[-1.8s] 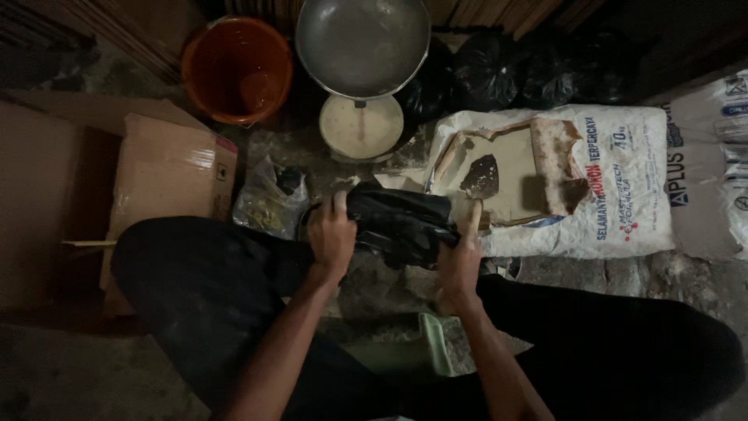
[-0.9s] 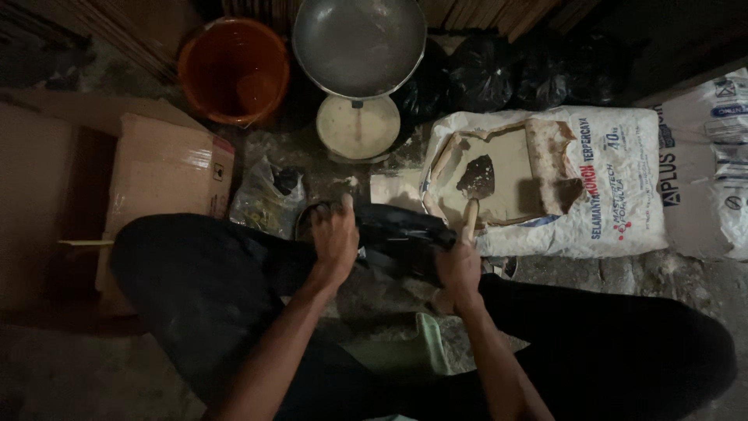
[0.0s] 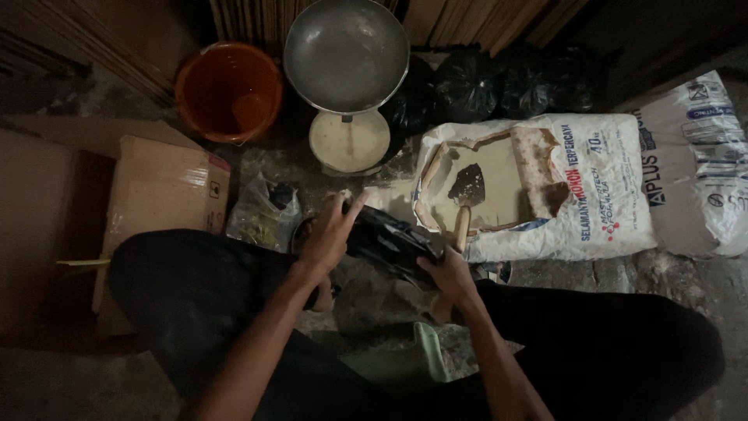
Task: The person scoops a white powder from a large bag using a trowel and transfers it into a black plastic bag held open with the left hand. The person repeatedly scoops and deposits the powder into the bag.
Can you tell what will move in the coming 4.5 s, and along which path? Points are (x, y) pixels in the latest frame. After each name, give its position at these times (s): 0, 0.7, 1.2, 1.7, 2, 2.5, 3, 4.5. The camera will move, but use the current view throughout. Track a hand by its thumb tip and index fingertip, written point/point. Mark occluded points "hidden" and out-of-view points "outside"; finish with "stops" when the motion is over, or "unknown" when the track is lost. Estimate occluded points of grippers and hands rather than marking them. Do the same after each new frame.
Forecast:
open black plastic bag: (394, 244) (393, 229) (385, 248) (378, 251) (377, 251) (395, 221) (382, 235) (384, 268)
left hand: (340, 228)/(364, 189) (344, 227)/(336, 205) (352, 200)/(349, 207) (358, 194)/(340, 200) (346, 202)/(341, 204) (368, 207)/(367, 245) (376, 237)/(366, 234) (366, 235)/(361, 219)
right hand: (415, 255)/(433, 256) (435, 242)/(451, 237) (413, 253)/(428, 250) (410, 240)/(422, 225) (422, 243)/(424, 246) (431, 240)/(431, 233) (391, 258)/(410, 275) (408, 264)/(419, 253)

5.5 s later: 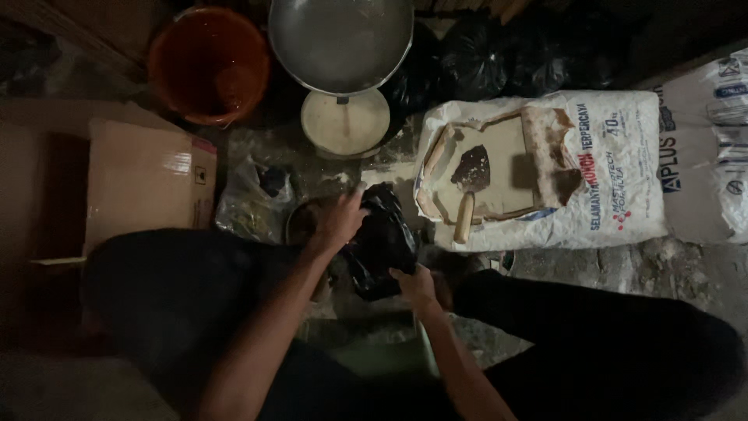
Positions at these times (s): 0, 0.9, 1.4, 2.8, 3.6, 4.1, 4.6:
open black plastic bag: (381, 242) (385, 198) (388, 197) stops
metal trowel with wooden handle: (471, 180) (471, 180) (471, 180) (472, 176) (516, 187) (532, 192) (528, 196)
left hand: (365, 209)/(364, 181) (376, 166)/(364, 125) (357, 179)/(365, 141) (377, 170)/(393, 142) (376, 175)/(392, 144) (376, 178)/(393, 145) (389, 179)/(407, 146)
right hand: (390, 270)/(403, 266) (399, 231)/(404, 236) (403, 234)/(412, 243) (455, 213)/(466, 221) (529, 210)/(533, 213) (552, 183)/(564, 179) (544, 180)/(554, 192)

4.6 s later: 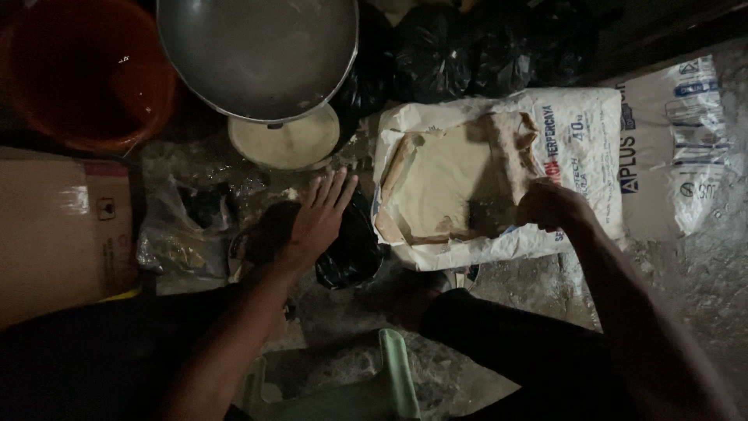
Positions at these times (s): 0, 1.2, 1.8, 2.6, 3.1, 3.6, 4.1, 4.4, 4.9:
open black plastic bag: (351, 242) (351, 242) (351, 242) (351, 242) (351, 242) (351, 242) (342, 245) (328, 245) (322, 254)
metal trowel with wooden handle: (493, 215) (461, 235) (468, 232) (425, 224) (427, 218) (438, 242) (394, 274) (347, 277) (337, 252)
left hand: (339, 212)/(357, 178) (418, 246)/(400, 209) (408, 234)/(401, 198) (398, 231)/(396, 200) (392, 230)/(388, 198) (329, 218)/(324, 177) (311, 196)/(317, 183) (313, 197)/(316, 180) (320, 195)/(316, 176)
right hand: (512, 209)/(523, 222) (459, 264)/(459, 269) (460, 273)/(467, 261) (423, 260)/(437, 246) (425, 264)/(439, 253) (436, 296)/(456, 276) (428, 350)/(433, 316) (399, 347)/(392, 307) (365, 299)/(375, 270)

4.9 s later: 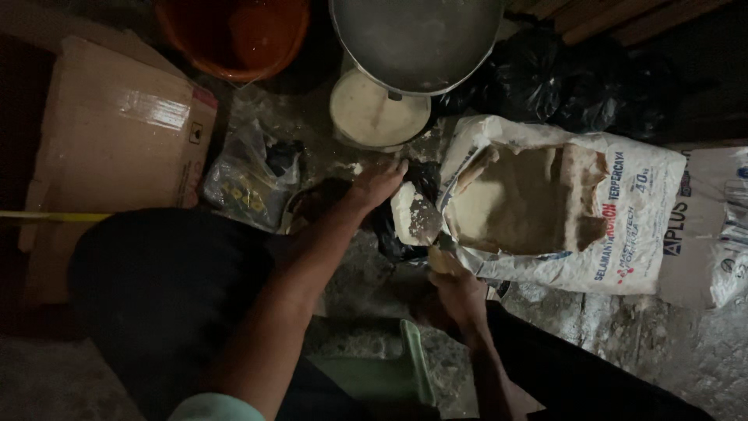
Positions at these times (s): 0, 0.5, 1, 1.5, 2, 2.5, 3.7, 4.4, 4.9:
open black plastic bag: (393, 225) (400, 214) (404, 215) (410, 215) (411, 213) (411, 215) (405, 206) stops
metal trowel with wooden handle: (418, 225) (414, 216) (412, 217) (423, 222) (427, 222) (428, 224) (420, 229) (522, 283) (559, 213)
left hand: (413, 168)/(406, 152) (407, 160)/(396, 165) (404, 158)/(400, 163) (380, 195)/(385, 158) (379, 184)/(390, 160) (378, 191)/(386, 161) (405, 176)/(419, 150) (474, 188)/(497, 162) (486, 202)/(504, 175)
right hand: (432, 274)/(444, 251) (412, 275)/(427, 235) (411, 273)/(425, 239) (427, 286)/(436, 253) (426, 287)/(431, 246) (425, 285)/(435, 248) (424, 289)/(427, 254) (524, 372)/(519, 329) (515, 252)/(534, 240)

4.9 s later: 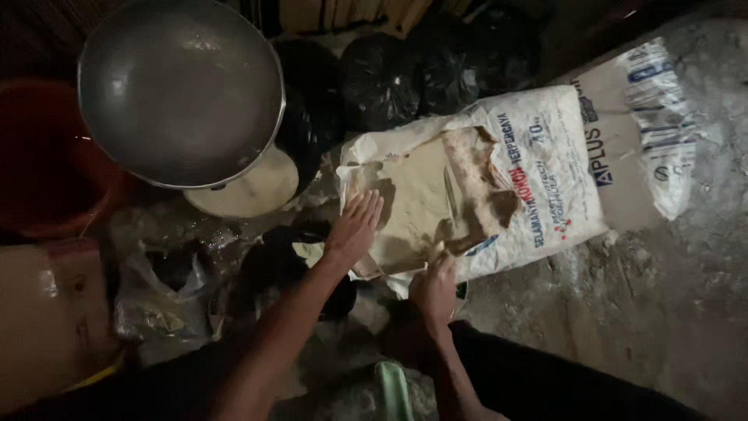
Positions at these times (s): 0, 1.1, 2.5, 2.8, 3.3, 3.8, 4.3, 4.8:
metal trowel with wooden handle: (450, 214) (442, 175) (410, 223) (398, 228) (417, 236) (431, 290) (356, 373) (300, 338)
left hand: (380, 231)/(383, 199) (383, 236)/(379, 195) (375, 243)/(363, 207) (376, 241)/(362, 208) (371, 245)/(367, 213) (347, 291)/(354, 264) (278, 301)/(272, 271) (276, 332)/(292, 286)
right hand: (424, 272)/(438, 252) (427, 235)/(440, 203) (402, 262)/(412, 254) (391, 263)/(397, 256) (421, 282)/(426, 273) (455, 363)/(450, 340) outside/(391, 404) (332, 390)/(340, 369)

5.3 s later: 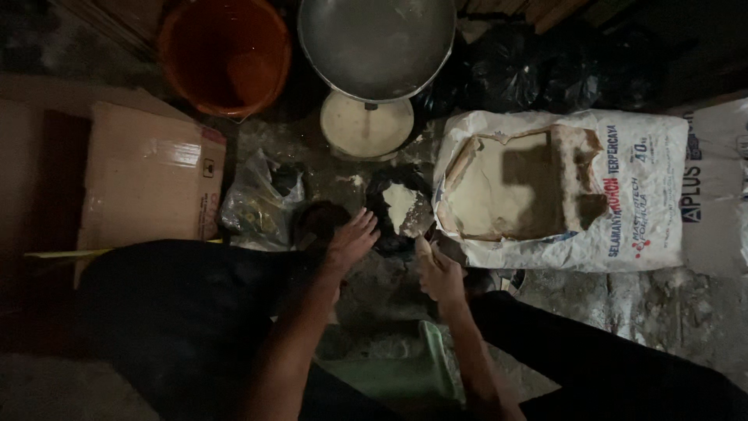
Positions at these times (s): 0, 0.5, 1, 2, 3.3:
metal trowel with wooden handle: (410, 218) (419, 220) (411, 224) (449, 256) (559, 192)
left hand: (378, 235)/(384, 218) (391, 216)/(391, 189) (382, 212)/(384, 187) (374, 184)/(391, 160) (496, 247)/(482, 233)
right hand: (420, 257)/(428, 246) (420, 270)/(432, 246) (419, 275)/(429, 254) (469, 320)/(460, 303) (585, 198)/(586, 200)

